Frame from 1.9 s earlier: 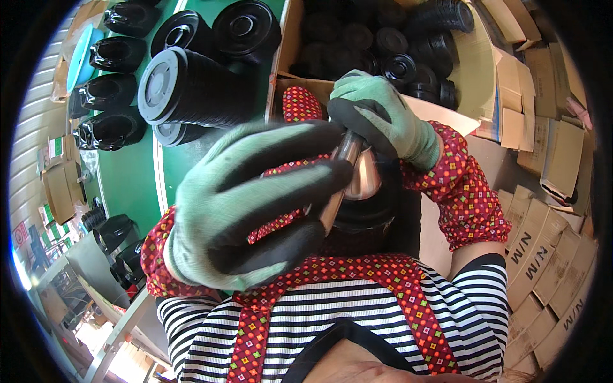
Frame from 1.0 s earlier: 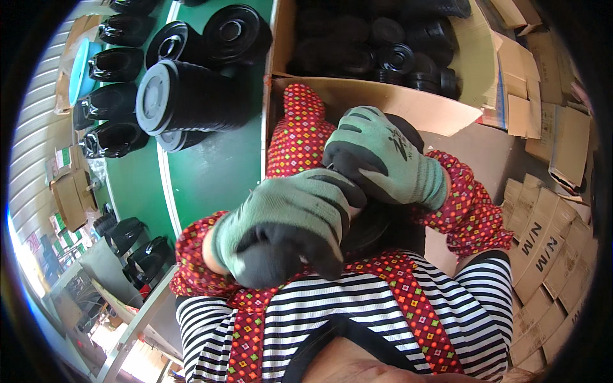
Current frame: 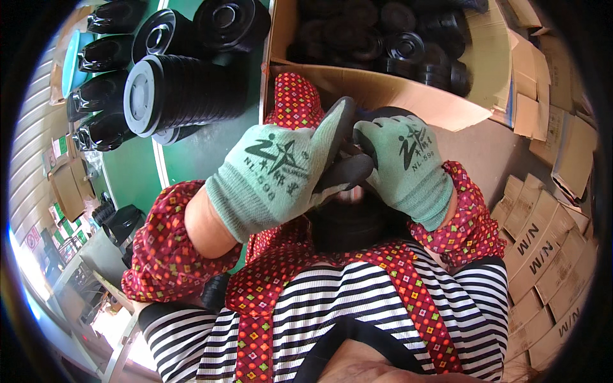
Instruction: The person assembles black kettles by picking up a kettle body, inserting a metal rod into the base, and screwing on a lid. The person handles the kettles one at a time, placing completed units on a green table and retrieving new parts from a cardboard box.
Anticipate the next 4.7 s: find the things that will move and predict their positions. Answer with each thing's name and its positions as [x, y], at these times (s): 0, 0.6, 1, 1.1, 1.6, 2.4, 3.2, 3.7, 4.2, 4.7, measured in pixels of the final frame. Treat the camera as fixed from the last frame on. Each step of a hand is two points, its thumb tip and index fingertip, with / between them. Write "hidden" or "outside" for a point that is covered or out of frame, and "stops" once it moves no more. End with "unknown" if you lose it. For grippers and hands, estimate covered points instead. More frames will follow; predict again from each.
metal T-handle wrench: [351, 168] [235, 154] [224, 185] stops
glossy black kettle: [347, 218] [341, 241] [315, 184] [277, 178] [129, 165] [119, 153] stops
glossy black kettle: [123, 222] [123, 222] [123, 222] [123, 222] [123, 222] [118, 215] [191, 239] [233, 220] [217, 206] [232, 217]
round black screw-on base lid: [144, 97] [144, 97] [144, 97] [144, 97] [144, 97] [144, 97] [144, 97] [144, 97] [160, 62] [223, 262]
left hand: [332, 172]/[339, 103] [227, 175]/[217, 161] [264, 231]/[213, 194] [272, 258]/[228, 227] [135, 170]/[140, 170] [122, 205]/[118, 218] [206, 266]/[175, 257] [241, 227]/[225, 173] [223, 215]/[221, 175] [247, 197]/[261, 162]
right hand: [339, 162]/[358, 140] [360, 220]/[365, 175] [383, 118]/[343, 96] [319, 112]/[280, 113] [260, 167]/[251, 147] [261, 187]/[245, 174] [206, 216]/[203, 186] [265, 217]/[251, 203] [173, 90]/[146, 55] [249, 272]/[211, 187]

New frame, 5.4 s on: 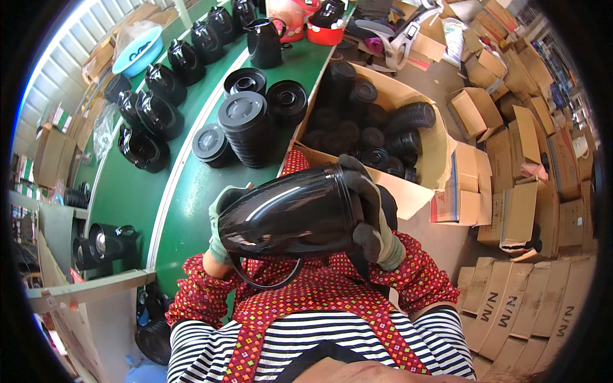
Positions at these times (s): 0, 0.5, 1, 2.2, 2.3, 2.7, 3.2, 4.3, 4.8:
metal T-handle wrench: [231, 214] [231, 214] [231, 214] [231, 214] [231, 214] [231, 214] [231, 214] [231, 214] [242, 203]
glossy black kettle: [287, 215] [293, 217] [286, 222] [303, 212] [302, 215] [309, 222] [366, 214] [343, 228] [331, 240]
round black screw-on base lid: [351, 206] [345, 207] [344, 219] [360, 207] [355, 209] [358, 213] hidden hidden [329, 217]
left hand: [267, 223]/[252, 200] [268, 227]/[253, 203] [255, 224]/[241, 198] [254, 201]/[246, 182] [259, 207]/[246, 184] [277, 203]/[276, 164] [327, 293]/[325, 205] [297, 273]/[299, 230] [231, 230]/[228, 200]
right hand: [362, 224]/[346, 164] [333, 225]/[334, 175] [362, 203]/[329, 171] [365, 188]/[344, 167] [355, 184]/[336, 167] [355, 189]/[327, 190] [356, 203]/[345, 184] [366, 183]/[356, 183] [348, 222]/[347, 217]

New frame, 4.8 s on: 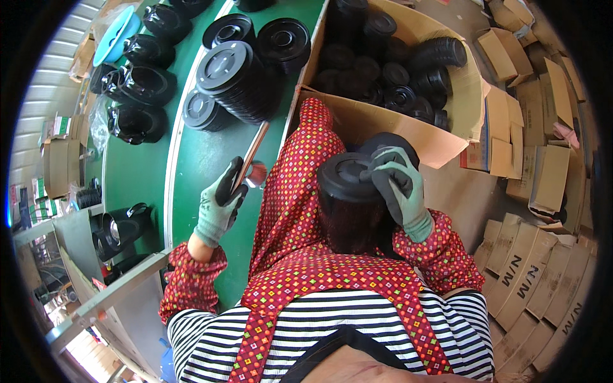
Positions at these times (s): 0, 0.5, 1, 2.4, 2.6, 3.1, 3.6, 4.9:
metal T-handle wrench: [251, 161] [370, 128] [366, 139] [348, 161] [363, 158] [236, 173] hidden [234, 174]
glossy black kettle: [351, 206] [362, 189] [362, 189] [362, 189] [362, 189] [357, 221] [303, 167] [118, 121]
round black screw-on base lid: [349, 176] [342, 179] [342, 179] [342, 179] [342, 179] [356, 188] hidden hidden
left hand: [242, 192]/[235, 161] [328, 151]/[340, 103] [439, 216]/[449, 167] [327, 173]/[347, 140] [341, 165]/[355, 134] [220, 200]/[214, 188] [242, 215]/[224, 188] [134, 133]/[117, 148]
right hand: [371, 179]/[370, 173] [349, 135]/[336, 119] [344, 163]/[332, 149] [355, 188]/[360, 139] [372, 178]/[371, 129] [347, 241]/[345, 176] [367, 119]/[356, 113] [324, 150]/[320, 140]

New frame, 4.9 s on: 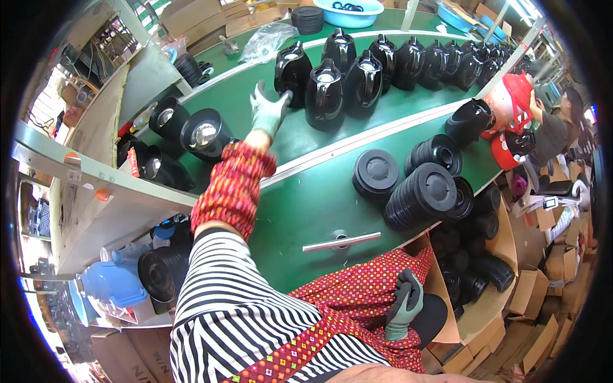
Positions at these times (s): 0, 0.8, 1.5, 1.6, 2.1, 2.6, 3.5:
glossy black kettle: [207, 135] [324, 220] [447, 303] [434, 300] [351, 327] [360, 312] [373, 284]
round black screw-on base lid: [435, 187] [435, 187] [435, 187] [435, 187] [435, 187] [438, 177] [441, 336]
left hand: [287, 95]/[259, 83] [414, 306]/[445, 283] [427, 324]/[451, 309] [426, 317]/[450, 301] [379, 323]/[403, 302] unknown
right hand: [406, 284]/[407, 274] [380, 247]/[399, 219] [449, 366]/[472, 343] [444, 380]/[474, 355] [408, 380]/[409, 324] [407, 190]/[430, 153] [416, 352]/[453, 305]

